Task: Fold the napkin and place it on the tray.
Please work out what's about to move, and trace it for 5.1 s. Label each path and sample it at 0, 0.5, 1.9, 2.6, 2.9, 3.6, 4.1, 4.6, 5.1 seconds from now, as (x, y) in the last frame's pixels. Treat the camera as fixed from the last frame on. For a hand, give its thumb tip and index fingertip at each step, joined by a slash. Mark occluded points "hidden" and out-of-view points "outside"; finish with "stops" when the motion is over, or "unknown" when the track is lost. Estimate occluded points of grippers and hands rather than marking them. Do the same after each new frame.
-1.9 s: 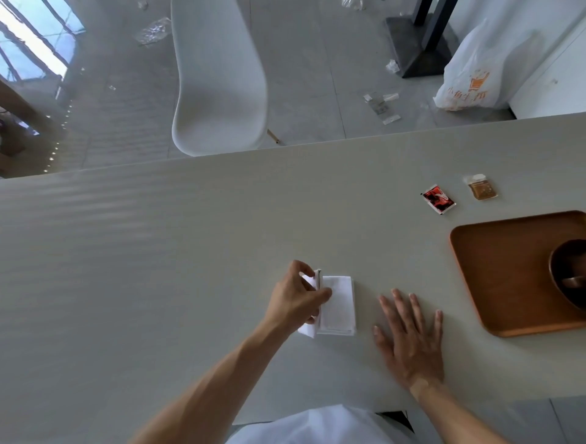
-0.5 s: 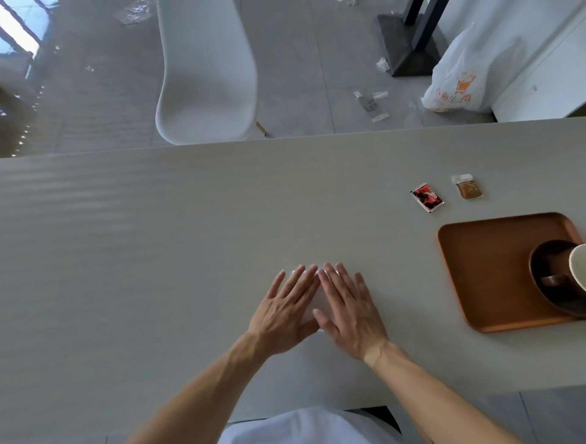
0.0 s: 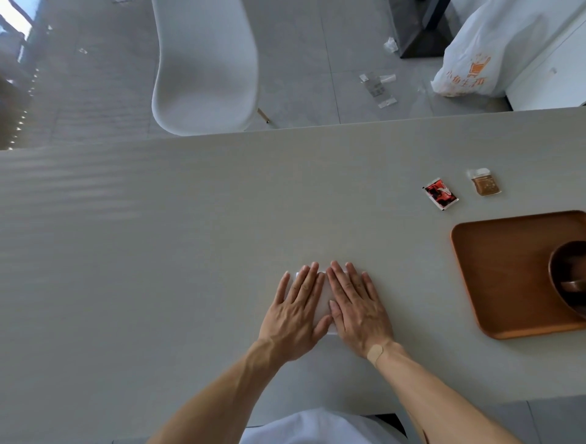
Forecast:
white cloth napkin: (326, 303) (322, 303) (345, 326) (474, 335) (528, 329) (521, 308) (513, 305) (507, 304) (504, 303)
left hand: (326, 312)/(315, 274) (315, 319)/(306, 285) (321, 325)/(320, 315) (442, 339)/(430, 320) (505, 339)/(488, 313) (499, 312)/(492, 297) (497, 311)/(484, 282) (494, 318)/(489, 293) (501, 337)/(503, 326)
right hand: (334, 299)/(334, 270) (335, 308)/(336, 273) (360, 329)/(359, 300) (505, 334)/(499, 299) (557, 324)/(556, 293) (554, 325)/(539, 273) (535, 318)/(532, 280) (531, 324)/(525, 294) (533, 335)/(527, 323)

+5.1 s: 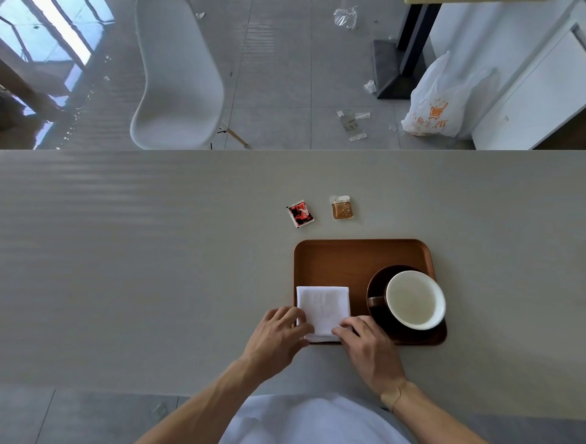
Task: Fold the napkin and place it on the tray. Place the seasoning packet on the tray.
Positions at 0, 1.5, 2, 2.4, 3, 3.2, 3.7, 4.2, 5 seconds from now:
red and black seasoning packet: (300, 213) (300, 213) (300, 213) (301, 213) (303, 215) (303, 216) (308, 236) (311, 261) (313, 262)
clear packet of brown seasoning: (342, 208) (342, 208) (342, 208) (341, 208) (342, 210) (342, 214) (339, 235) (335, 264) (333, 262)
left hand: (307, 341)/(310, 331) (317, 316)/(318, 286) (306, 257)/(307, 253) (299, 215)/(289, 202) (301, 213)/(294, 202) (297, 209)/(296, 204) (300, 226)/(301, 226) (304, 244)/(308, 244) (320, 274)/(313, 248)
right hand: (345, 346)/(337, 333) (326, 323)/(330, 289) (332, 252)/(332, 248) (344, 209)/(346, 198) (341, 212)/(343, 195) (346, 206)/(345, 199) (343, 226)/(341, 224) (338, 249)/(334, 249) (330, 270)/(333, 243)

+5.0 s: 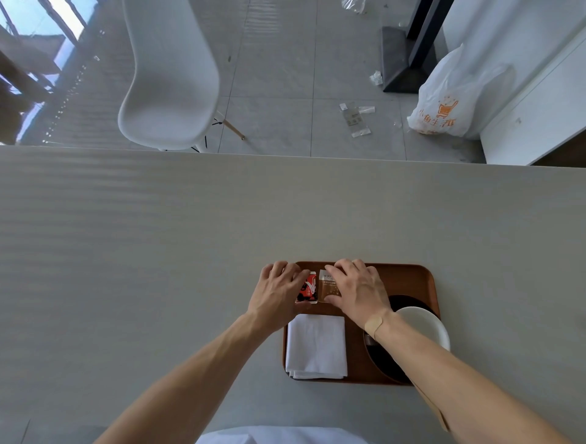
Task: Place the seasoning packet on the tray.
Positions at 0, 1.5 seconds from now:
left hand: (313, 302)/(307, 270) (310, 314)/(307, 290)
right hand: (325, 297)/(329, 266) (318, 312)/(318, 280)

